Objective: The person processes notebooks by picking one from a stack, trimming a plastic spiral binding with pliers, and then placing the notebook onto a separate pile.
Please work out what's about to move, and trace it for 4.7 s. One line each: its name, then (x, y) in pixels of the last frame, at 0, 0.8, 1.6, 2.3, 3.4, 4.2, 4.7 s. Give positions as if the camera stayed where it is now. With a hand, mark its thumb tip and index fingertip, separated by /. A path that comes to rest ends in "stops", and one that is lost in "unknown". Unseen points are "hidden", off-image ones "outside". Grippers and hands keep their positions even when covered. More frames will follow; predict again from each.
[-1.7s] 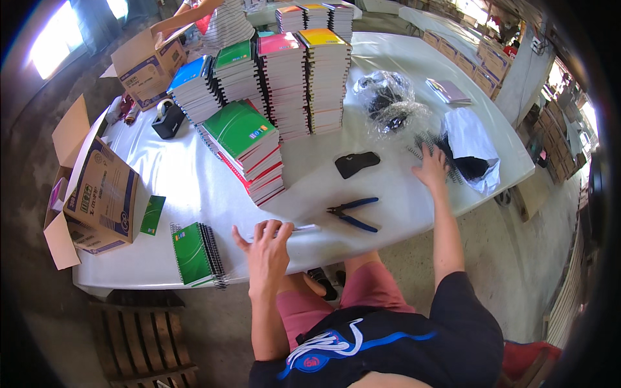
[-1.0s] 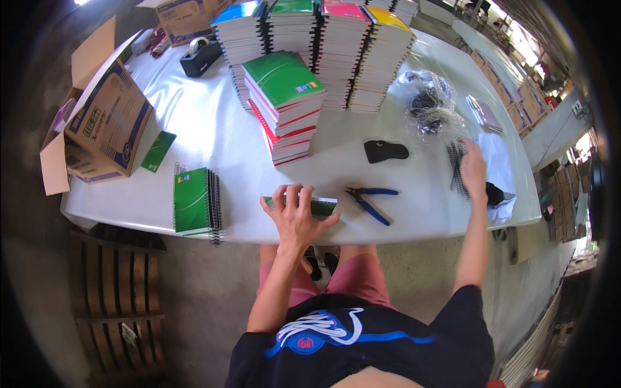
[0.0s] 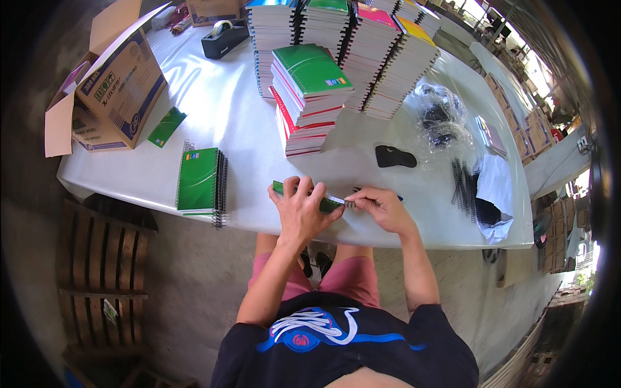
green notebook: (309, 198) (316, 201) (315, 196) (321, 201) (309, 183) (298, 185) (240, 189)
blue-handled pliers: (380, 199) (380, 199) (380, 199) (380, 199) (347, 211) (349, 213) (386, 205)
black rubber pad: (395, 157) (391, 154) (351, 211) (329, 175) (376, 161) stops
black spiral coil: (369, 204) (370, 218) (366, 217) (327, 195) (321, 171) (299, 174) (231, 169)
left hand: (339, 206)/(320, 195) (345, 214)/(320, 197) (339, 212)/(311, 192) (335, 209)/(291, 167) (309, 196)/(300, 184) (283, 189)/(256, 175) (210, 209)/(194, 192)
right hand: (356, 198)/(348, 198) (401, 167)/(395, 150) (352, 203)/(342, 199) (332, 185)/(321, 175) (337, 229)/(342, 199) (342, 224)/(348, 199) (276, 172)/(279, 142)

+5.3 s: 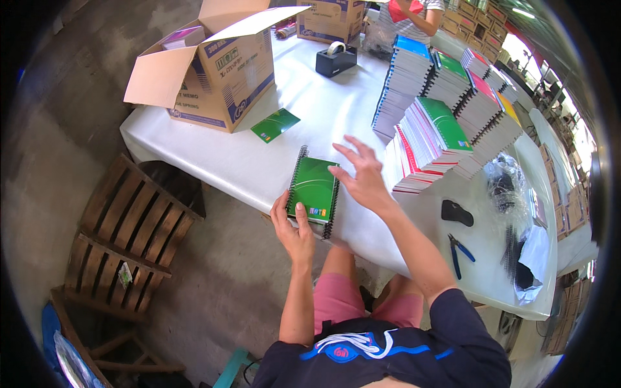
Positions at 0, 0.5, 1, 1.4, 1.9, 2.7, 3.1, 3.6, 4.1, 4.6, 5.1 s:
green notebook: (445, 124) (437, 120) (405, 217) (392, 234) (393, 234) (393, 232) (398, 230) (398, 232) (401, 233) stops
black rubber pad: (457, 213) (457, 213) (457, 213) (457, 213) (457, 213) (457, 213) (453, 208) (462, 240) (448, 247) (423, 225) (440, 224)
black spiral coil: hidden hidden hidden (508, 231) (455, 239) (435, 248) (435, 259) (439, 260) (434, 250) (426, 241) (420, 240)
left hand: (300, 204)/(286, 192) (285, 206)/(264, 197) (391, 224)/(394, 213) (405, 248)/(401, 233) (414, 246)/(406, 234) (413, 246)/(404, 230) (417, 245)/(405, 228) (417, 247)/(401, 231) (417, 248)/(402, 231) (413, 242)/(397, 220) (412, 243)/(390, 211)
right hand: (332, 171)/(335, 149) (448, 130)/(454, 132) (444, 237)/(448, 219) (505, 239)/(511, 234) (453, 244)/(449, 235) (428, 246)/(429, 235) (452, 216)/(448, 201) (442, 243)/(444, 231) (441, 245)/(438, 242) (425, 227)/(418, 219) (424, 228)/(421, 221)

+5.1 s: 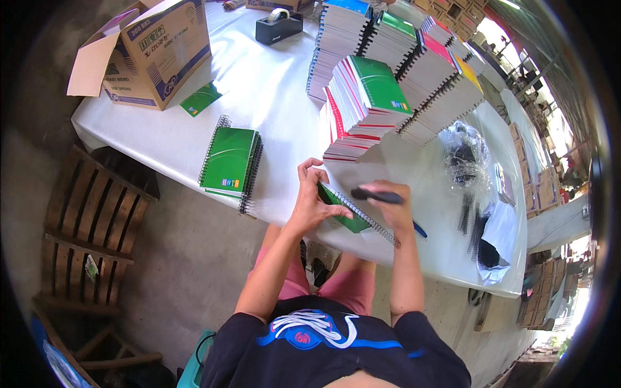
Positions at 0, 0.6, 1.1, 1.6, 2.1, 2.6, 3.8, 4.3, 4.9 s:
green notebook: (343, 207) (344, 206) (342, 191) (342, 180) (341, 177) (282, 180) (231, 153) stops
green notebook: (379, 84) (379, 84) (379, 84) (379, 84) (379, 84) (379, 84) (379, 84) (388, 80) (337, 196)
blue-handled pliers: (411, 228) (411, 228) (400, 228) (362, 217) (351, 233) (388, 218) hidden (403, 225) (403, 225)
black rubber pad: (377, 196) (340, 185) (405, 174) stops
black spiral coil: (361, 213) (353, 210) (350, 181) (348, 173) (350, 173) (279, 159) (252, 160) stops
left hand: (352, 215)/(325, 180) (351, 216)/(322, 173) (329, 190)/(324, 183) (331, 197)/(325, 182) (333, 202)/(330, 189) (257, 190)/(228, 175) (217, 171)/(214, 160) (223, 153)/(205, 136) (342, 206)/(350, 195)
right hand: (365, 200)/(360, 191) (353, 191)/(341, 182) (393, 241)/(407, 222) (346, 234)/(352, 206) (352, 241)/(342, 219) (374, 216)/(390, 191) (357, 61)/(384, 45) (389, 89)/(404, 87) (435, 209)/(446, 197)

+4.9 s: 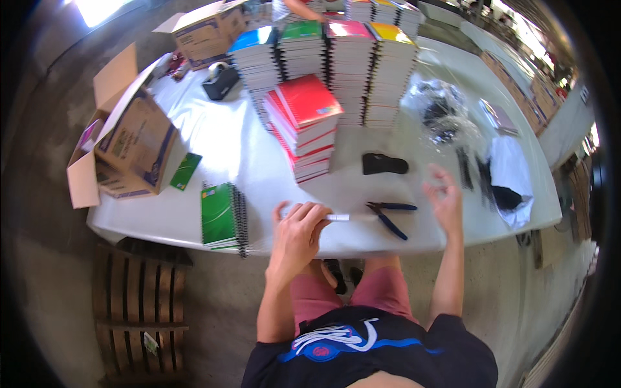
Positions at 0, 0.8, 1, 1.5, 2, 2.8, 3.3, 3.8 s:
green notebook: (314, 216) (321, 221) (325, 222) (323, 224) (330, 218) (333, 220) stops
black rubber pad: (384, 164) (384, 164) (384, 164) (384, 164) (384, 164) (384, 163) (371, 229) (357, 212)
black spiral coil: hidden hidden (495, 174) (376, 216) (374, 220) (377, 236) (380, 233) (376, 228)
left hand: (321, 223)/(324, 211) (352, 226)/(333, 218) (356, 224)/(337, 220) (353, 231)/(338, 217) (354, 224)/(334, 205) (358, 231)/(334, 216) (357, 234)/(333, 218) (354, 231)/(327, 215)
right hand: (421, 185)/(430, 168) (495, 165)/(492, 150) (496, 173)/(498, 150) (365, 219)/(359, 210) (367, 224)/(363, 196) (396, 171)/(384, 157) (368, 225)/(356, 222) (359, 214)/(348, 205)

